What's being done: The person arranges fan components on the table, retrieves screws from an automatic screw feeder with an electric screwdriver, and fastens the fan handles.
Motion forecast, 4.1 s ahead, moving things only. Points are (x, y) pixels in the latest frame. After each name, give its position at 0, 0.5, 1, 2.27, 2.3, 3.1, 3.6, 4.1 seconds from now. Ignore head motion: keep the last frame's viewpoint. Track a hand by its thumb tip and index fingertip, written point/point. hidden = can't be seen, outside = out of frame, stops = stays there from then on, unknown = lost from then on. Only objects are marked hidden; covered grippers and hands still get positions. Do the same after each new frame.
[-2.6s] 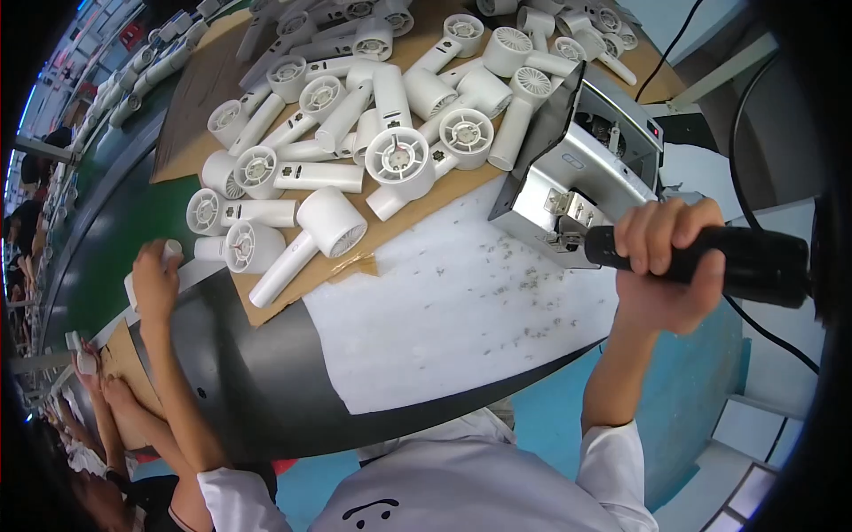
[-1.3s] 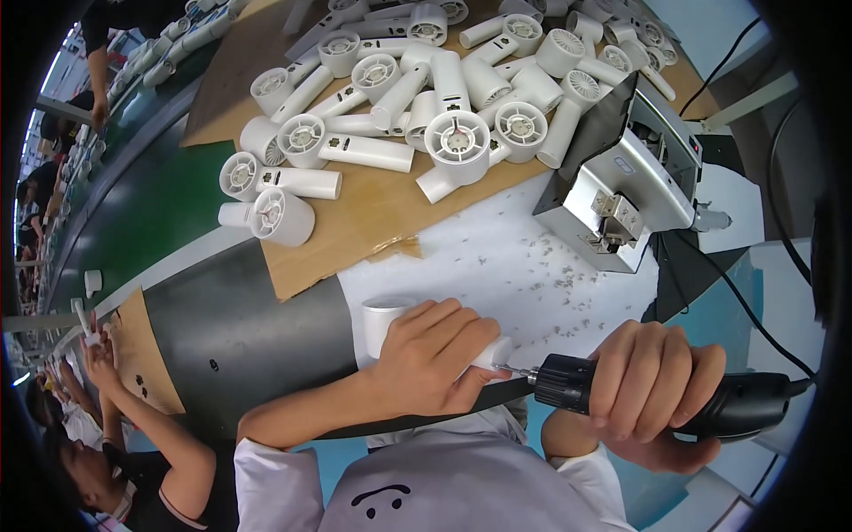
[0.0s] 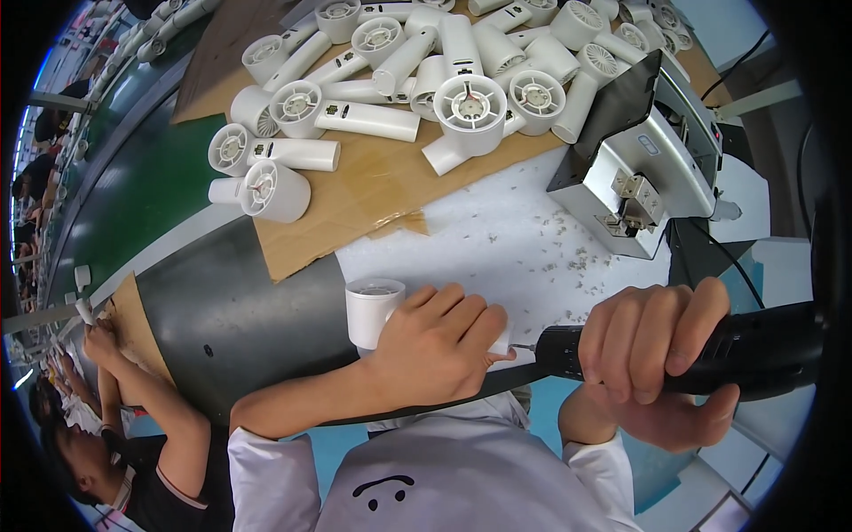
black electric screwdriver: (679, 354) (671, 357) (740, 301) (658, 396) (660, 397) (728, 343) (744, 222) (696, 366)
white handheld fan: (419, 323) (423, 329) (404, 320) (403, 320) (402, 320) (399, 312) (421, 300) (424, 298)
left hand: (495, 349)/(490, 321) (488, 351)/(496, 320) (484, 333)/(466, 329) (477, 320)/(462, 330) (477, 319)/(460, 332) (472, 328)/(467, 315) (492, 319)/(493, 300) (500, 302)/(491, 305)
right hand: (730, 403)/(684, 353) (722, 400)/(686, 362) (772, 327)/(744, 283) (706, 452)/(680, 409) (704, 455)/(679, 412) (765, 393)/(742, 343) (745, 194)/(722, 197) (747, 413)/(720, 376)

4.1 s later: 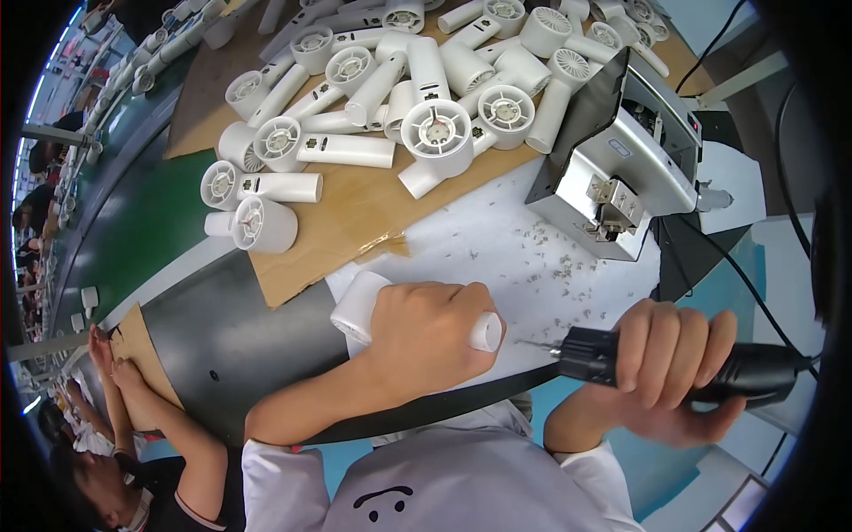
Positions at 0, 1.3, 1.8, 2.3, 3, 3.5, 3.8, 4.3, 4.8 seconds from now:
black electric screwdriver: (676, 367) (721, 235) (703, 282) (658, 376) (697, 341) (729, 243) (718, 192) (686, 403) (653, 419)
white handheld fan: (410, 317) (407, 325) (408, 321) (409, 324) (272, 293) (184, 305) (184, 305) hidden hidden
white handheld fan: (254, 225) (254, 225) (254, 225) (254, 225) (254, 225) (254, 225) (206, 235) (393, 321) (406, 333)
left hand: (483, 316)/(472, 320) (480, 317)/(461, 330) (480, 311)/(464, 325) (484, 322)/(466, 330) (326, 276)/(313, 271) (189, 202)/(201, 238) (197, 199)/(205, 217) (482, 327)/(445, 339) (486, 334)/(451, 352)
right hand: (735, 412)/(703, 375) (724, 220)/(700, 214) (756, 280)/(718, 279) (708, 422)/(678, 385) (736, 389)/(712, 349) (745, 234)/(716, 225) (716, 156)/(696, 178) (727, 471)/(710, 413) (665, 508)/(659, 435)

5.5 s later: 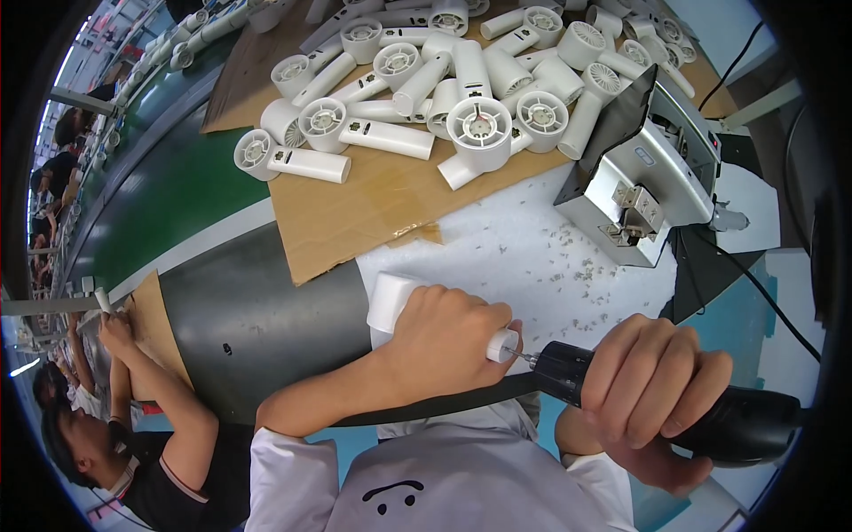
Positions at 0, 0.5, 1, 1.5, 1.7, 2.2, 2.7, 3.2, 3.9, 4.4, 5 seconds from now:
black electric screwdriver: (666, 399) (691, 362) (736, 231) (696, 370) (680, 385) (660, 399) (754, 271) (742, 232) (737, 245) (725, 276) (740, 291)
white handheld fan: (435, 321) (436, 319) (439, 307) (439, 309) (435, 313) (435, 321) (200, 246) (209, 214) stops
white handheld fan: (288, 160) (288, 160) (288, 160) (288, 160) (288, 160) (288, 160) (288, 160) (286, 154) (436, 217) (436, 231) (436, 234)
left hand: (512, 332)/(484, 339) (499, 343)/(485, 339) (498, 320)/(484, 322) (503, 314)/(485, 327) (500, 331)/(493, 324) (499, 340)/(498, 339) (231, 223)/(219, 208) (314, 163)/(304, 128) (471, 246)/(467, 212) (486, 272)/(480, 229) (489, 276)/(485, 235)
right hand: (673, 488)/(676, 418) (719, 435)/(702, 372) (737, 207)/(716, 211) (749, 416)/(723, 381) (725, 444)/(703, 403) (689, 461)/(673, 416) (787, 310)/(760, 263) (738, 234)/(714, 215) (747, 292)/(725, 239) (709, 346)/(716, 275) (765, 379)/(756, 290)

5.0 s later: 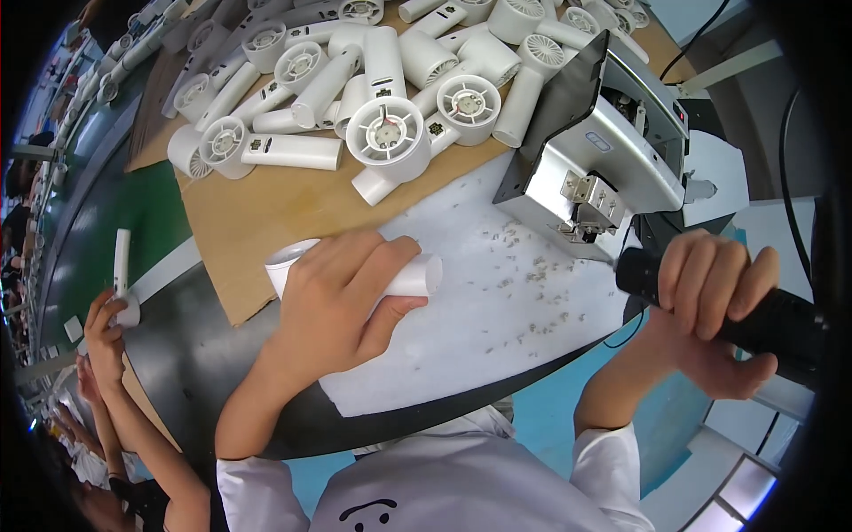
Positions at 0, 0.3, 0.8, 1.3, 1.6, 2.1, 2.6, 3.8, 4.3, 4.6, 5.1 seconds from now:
black electric screwdriver: (722, 306) (710, 263) (690, 172) (709, 222) (650, 137) (712, 257) (727, 303) (723, 226) (704, 316) (669, 406) (652, 386)
white handheld fan: (346, 273) (347, 270) (344, 277) (342, 282) (339, 282) (342, 290) (338, 293) (404, 327) (384, 335) stops
left hand: (420, 302)/(410, 257) (422, 299)/(411, 254) (423, 300)/(412, 259) (427, 303)/(413, 264) (417, 304)/(409, 262) (424, 304)/(422, 267) (427, 306)/(422, 268) (472, 375)/(469, 330) (459, 361)/(451, 326) (461, 362)/(447, 327) (462, 362)/(454, 328)
right hand: (747, 408)/(741, 304) (749, 347)/(716, 254) (666, 150)/(656, 177) (680, 207)/(663, 195) (582, 152)/(597, 142) (678, 272)/(666, 229) (737, 351)/(707, 277) (731, 230)/(693, 210) (773, 359)/(724, 318) (717, 490)/(698, 428) (714, 456)/(674, 403)

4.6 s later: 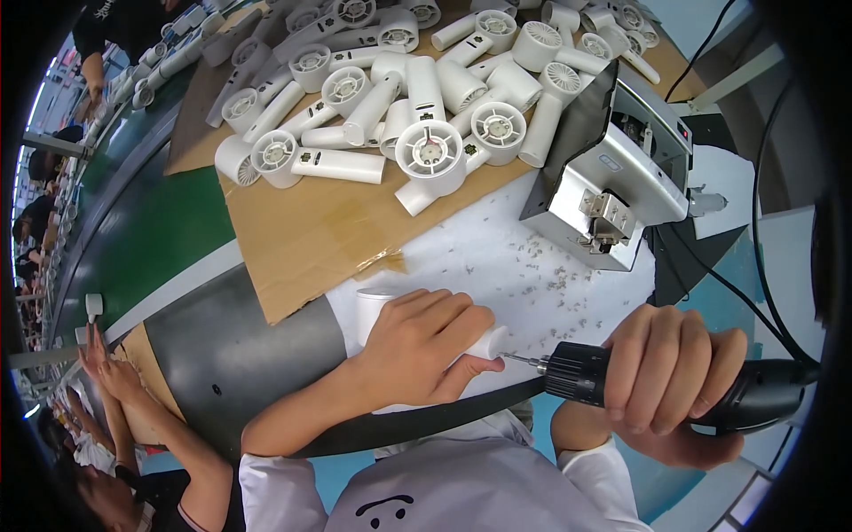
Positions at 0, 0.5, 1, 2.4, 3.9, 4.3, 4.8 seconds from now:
black electric screwdriver: (676, 383) (661, 368) (717, 230) (648, 351) (697, 283) (675, 342) (674, 335)
white handheld fan: (426, 330) (425, 328) (426, 325) (410, 325) (198, 255) hidden hidden
white handheld fan: (311, 161) (311, 161) (311, 161) (311, 161) (428, 305) (424, 319) (432, 336)
left hand: (492, 359)/(481, 326) (492, 359)/(488, 327) (486, 362)/(477, 330) (483, 355)/(477, 325) (490, 342)/(486, 301) (486, 345)/(486, 315) (498, 356)/(507, 341)
right hand: (726, 459)/(703, 403) (721, 430)/(681, 383) (739, 223)/(699, 213) (706, 400)/(670, 358) (756, 286)/(710, 268) (755, 369)/(709, 337) (753, 356)/(702, 331)

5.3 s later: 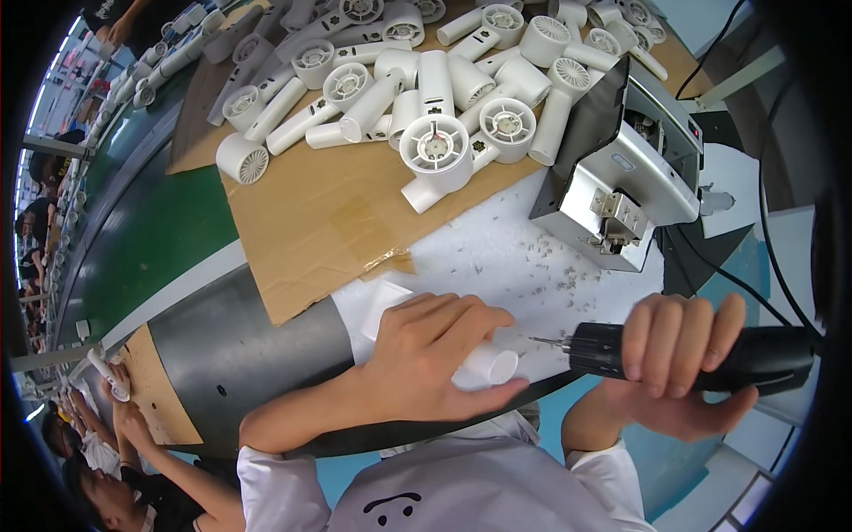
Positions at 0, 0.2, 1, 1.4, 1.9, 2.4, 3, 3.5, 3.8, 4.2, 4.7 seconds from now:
black electric screwdriver: (692, 355) (692, 387) (668, 402) (670, 387) (728, 248) (715, 206) (672, 360) (681, 375) (719, 354) (728, 227) (704, 337)
white handheld fan: (438, 336) (432, 340) (429, 339) (433, 336) (432, 337) (433, 336) (433, 335) (455, 362) (438, 343) (444, 335) (450, 331)
left hand: (511, 364)/(510, 328) (493, 377)/(491, 343) (504, 375)/(494, 340) (506, 372)/(500, 338) (498, 375)/(486, 341) (499, 373)/(488, 340) (500, 361)/(488, 333) (508, 388)/(525, 362) (506, 373)/(503, 341) (502, 373)/(499, 329) (503, 366)/(503, 329)
right hand: (746, 398)/(710, 354) (749, 440)/(723, 397) (708, 472)/(694, 418) (702, 462)/(689, 411) (760, 255)/(726, 222) (734, 186)/(697, 197) (728, 402)/(695, 362) (732, 407)/(692, 381) (755, 397)/(726, 343) (732, 216)/(709, 207) (771, 364)/(732, 333)

